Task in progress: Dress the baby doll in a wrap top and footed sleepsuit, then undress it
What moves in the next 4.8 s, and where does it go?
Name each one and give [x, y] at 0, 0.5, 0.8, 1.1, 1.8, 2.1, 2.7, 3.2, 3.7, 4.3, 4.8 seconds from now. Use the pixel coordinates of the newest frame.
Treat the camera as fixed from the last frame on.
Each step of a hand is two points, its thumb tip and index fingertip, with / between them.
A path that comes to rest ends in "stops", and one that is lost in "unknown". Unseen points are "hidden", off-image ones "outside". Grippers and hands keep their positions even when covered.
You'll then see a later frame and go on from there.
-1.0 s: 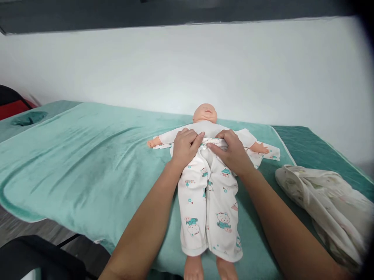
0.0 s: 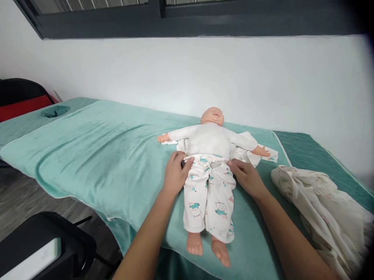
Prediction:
white baby pants with teal print: [209, 194] [209, 180] [208, 181] [209, 187] [208, 187] [207, 186] [209, 194] [203, 207] outside hidden hidden
left hand: [191, 159]/[190, 159] [197, 145]/[194, 150] [194, 153]/[192, 160] [197, 175]/[194, 176] [201, 162]/[198, 160] [199, 167]/[196, 169] [194, 186]/[194, 183] [194, 205]/[186, 209] outside unknown
right hand: [227, 163]/[235, 174] [218, 164]/[224, 162] [223, 163]/[229, 168] [227, 167]/[227, 161] [216, 175]/[222, 172] [218, 174]/[222, 173] [217, 209]/[218, 199] [209, 223]/[217, 211] outside unknown

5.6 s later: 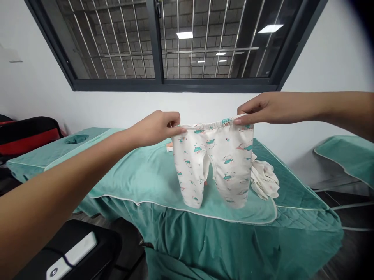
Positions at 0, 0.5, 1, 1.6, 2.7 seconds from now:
baby doll: [169, 145] [169, 145] [169, 145] [169, 145] [160, 129]
white baby pants with teal print: [213, 159] [189, 119] [186, 171] [179, 169] [170, 159]
left hand: [185, 131]/[174, 132] [199, 137]/[195, 125] [183, 154]/[184, 152] [179, 166]/[174, 157] [159, 135]/[162, 138]
right hand: [248, 84]/[258, 118] [213, 77]/[210, 92] [188, 154]/[187, 168] [188, 157]/[185, 154] [171, 128]/[174, 130]

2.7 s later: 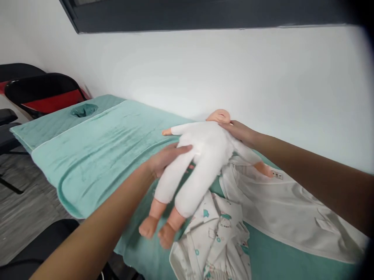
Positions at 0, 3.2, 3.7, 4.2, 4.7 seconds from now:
baby doll: [205, 148] [176, 132] stops

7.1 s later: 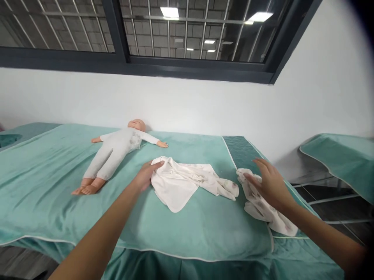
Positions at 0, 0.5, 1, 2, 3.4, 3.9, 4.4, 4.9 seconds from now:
cream wrap top with pale print: [187, 181] [176, 179] [172, 166] [183, 185] [184, 172] stops
left hand: [166, 161]/[167, 162] [156, 146]/[166, 141] [124, 144]/[125, 137] [172, 172]/[173, 167] [175, 154]/[171, 149] [176, 162]/[170, 156] [173, 189]/[173, 185] [141, 184]/[142, 180]
right hand: [243, 174]/[248, 161] [177, 148]/[185, 149] [222, 149]/[216, 149] [191, 173]/[193, 168] [190, 154]/[197, 149] [187, 163]/[194, 155] [189, 178]/[194, 168] [191, 220]/[193, 198]

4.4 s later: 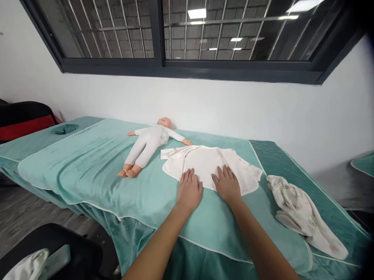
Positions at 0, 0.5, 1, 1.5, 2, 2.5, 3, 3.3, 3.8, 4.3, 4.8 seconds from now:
baby doll: [153, 138] [153, 138] [153, 138] [155, 138] [206, 146] [209, 154] [211, 159] [211, 161] [216, 159] stops
cream wrap top with pale print: [207, 167] [207, 167] [207, 167] [207, 167] [207, 167] [207, 167] [180, 163] [186, 171] [192, 172] stops
left hand: [200, 183]/[199, 179] [171, 173]/[172, 170] [136, 144]/[134, 141] [146, 135]/[151, 142] [198, 142]/[199, 144] [198, 154]/[199, 157] [193, 160]/[196, 159] [185, 156]/[181, 151] [179, 151]/[180, 154] [180, 151]/[181, 154] [183, 152]/[180, 150]
right hand: [214, 175]/[219, 167] [217, 213]/[220, 193] [174, 138]/[181, 131] [161, 125]/[166, 127] [209, 126]/[216, 127] [212, 138]/[219, 133] [183, 150]/[184, 145] [184, 149]/[186, 145] [188, 148]/[192, 147] [191, 150]/[197, 150] [201, 144]/[201, 142]

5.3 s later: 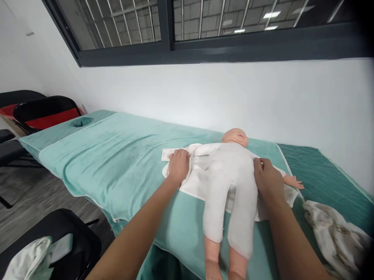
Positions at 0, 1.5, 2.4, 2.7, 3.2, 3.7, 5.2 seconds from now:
baby doll: [233, 170] [233, 170] [233, 170] [233, 170] [233, 170] [217, 163] [211, 164]
cream wrap top with pale print: [199, 173] [207, 164] [209, 169] [207, 168] [207, 166] [207, 156] [262, 179]
left hand: [190, 156]/[190, 157] [187, 195]/[194, 179] [188, 184]/[191, 187] [180, 165]/[177, 154] [176, 156]/[175, 146] [260, 168]/[263, 163] [249, 166]/[249, 168]
right hand: [257, 160]/[256, 161] [241, 161]/[242, 157] [225, 146]/[223, 144] [235, 154]/[234, 153] [262, 175]/[261, 173] [253, 171]/[255, 178] [328, 167]/[312, 166]

